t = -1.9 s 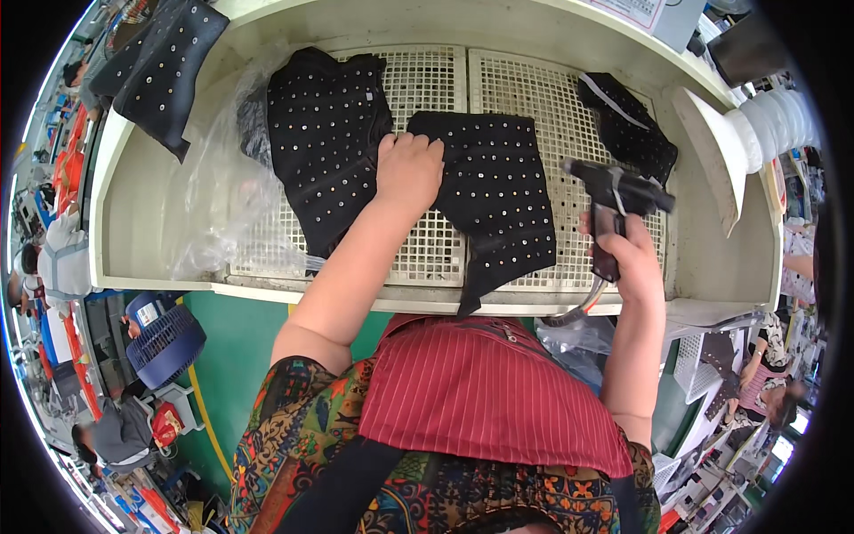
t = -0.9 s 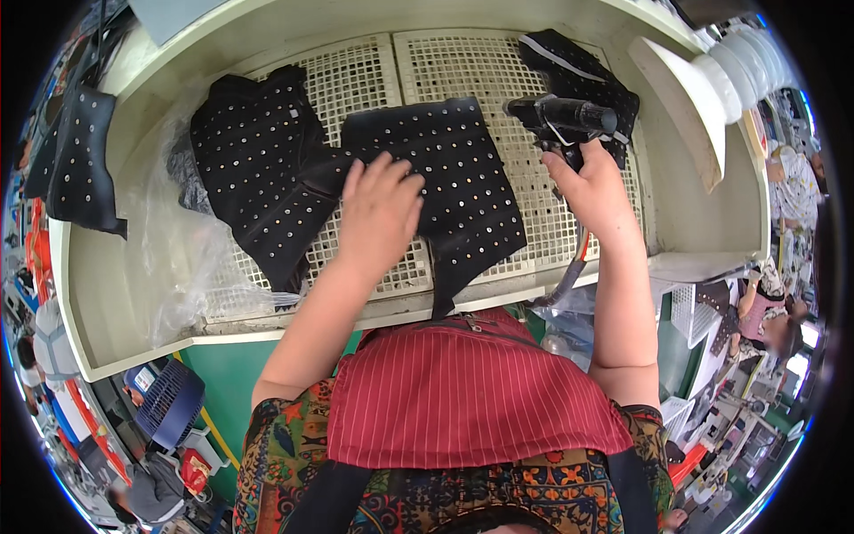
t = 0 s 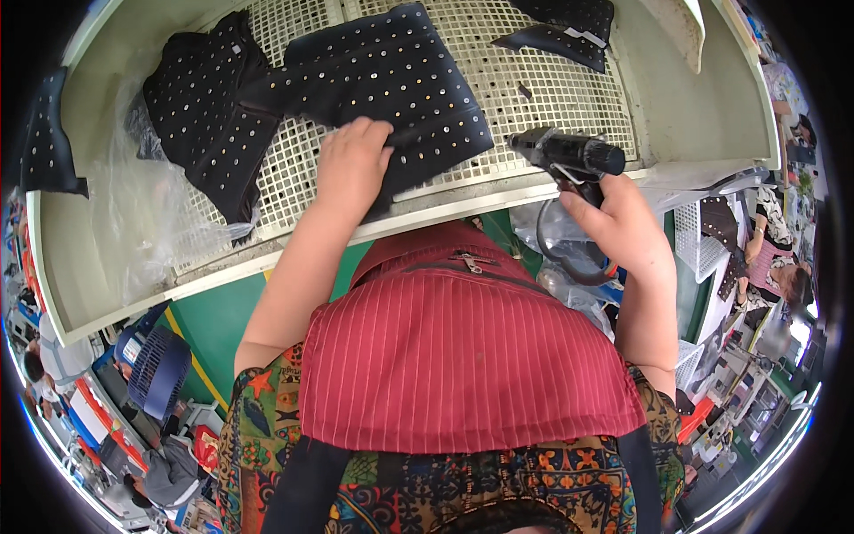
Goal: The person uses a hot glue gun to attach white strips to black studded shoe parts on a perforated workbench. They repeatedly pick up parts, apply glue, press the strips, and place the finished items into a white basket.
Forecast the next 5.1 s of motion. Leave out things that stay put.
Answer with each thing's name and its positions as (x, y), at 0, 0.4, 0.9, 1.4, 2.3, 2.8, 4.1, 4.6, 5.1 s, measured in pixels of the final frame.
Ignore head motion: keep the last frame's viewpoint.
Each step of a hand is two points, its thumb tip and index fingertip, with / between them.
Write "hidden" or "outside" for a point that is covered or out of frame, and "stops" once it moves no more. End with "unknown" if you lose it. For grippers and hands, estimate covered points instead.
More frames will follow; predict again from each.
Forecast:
black glue gun: (570, 158) (539, 154) (535, 152) (579, 117) hidden hidden hidden hidden hidden
black studded shoe part: (387, 93) (389, 95) (389, 92) (388, 78) (637, 268) (619, 416) (514, 441) (521, 438) (514, 425)
left hand: (388, 151)/(387, 130) (379, 131)/(380, 114) (380, 131)/(384, 112) (397, 128)/(397, 112) (631, 281)/(646, 234) (630, 317)/(642, 313) (546, 333)/(553, 334) (538, 344)/(545, 345) (519, 348)/(525, 348)
right hand: (568, 200)/(571, 174) (531, 202)/(530, 180) (533, 194)/(546, 182) (571, 136)/(567, 134) (634, 329)/(645, 306) (607, 436)/(620, 426) (513, 440)/(513, 433) (501, 454)/(500, 451) (494, 441)/(492, 437)

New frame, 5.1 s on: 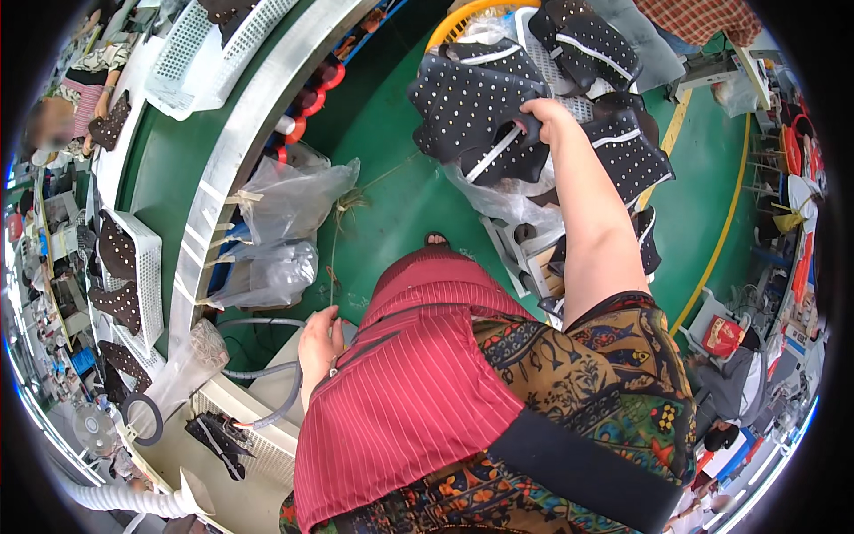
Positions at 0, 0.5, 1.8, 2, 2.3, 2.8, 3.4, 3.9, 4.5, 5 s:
brown studded boot upper: (229, 11) (229, 11) (229, 11) (229, 11) (229, 11) (229, 11) outside outside (106, 261) (101, 238)
left hand: (337, 321)/(333, 309) (343, 311)/(338, 297) (260, 407)/(261, 405) (269, 432)/(270, 431) (265, 431)/(266, 430) (226, 370)/(221, 372) (210, 329)/(198, 325) (214, 311)/(206, 305) (110, 331)/(116, 308) (161, 381)/(163, 352)
right hand: (517, 105)/(517, 105) (515, 140)/(520, 141) (270, 312)/(265, 307) (256, 348)/(252, 341) (259, 341)/(257, 334) (200, 190)/(199, 185) (252, 3)/outside outside (154, 226)/(145, 233) (115, 203)/(117, 200)

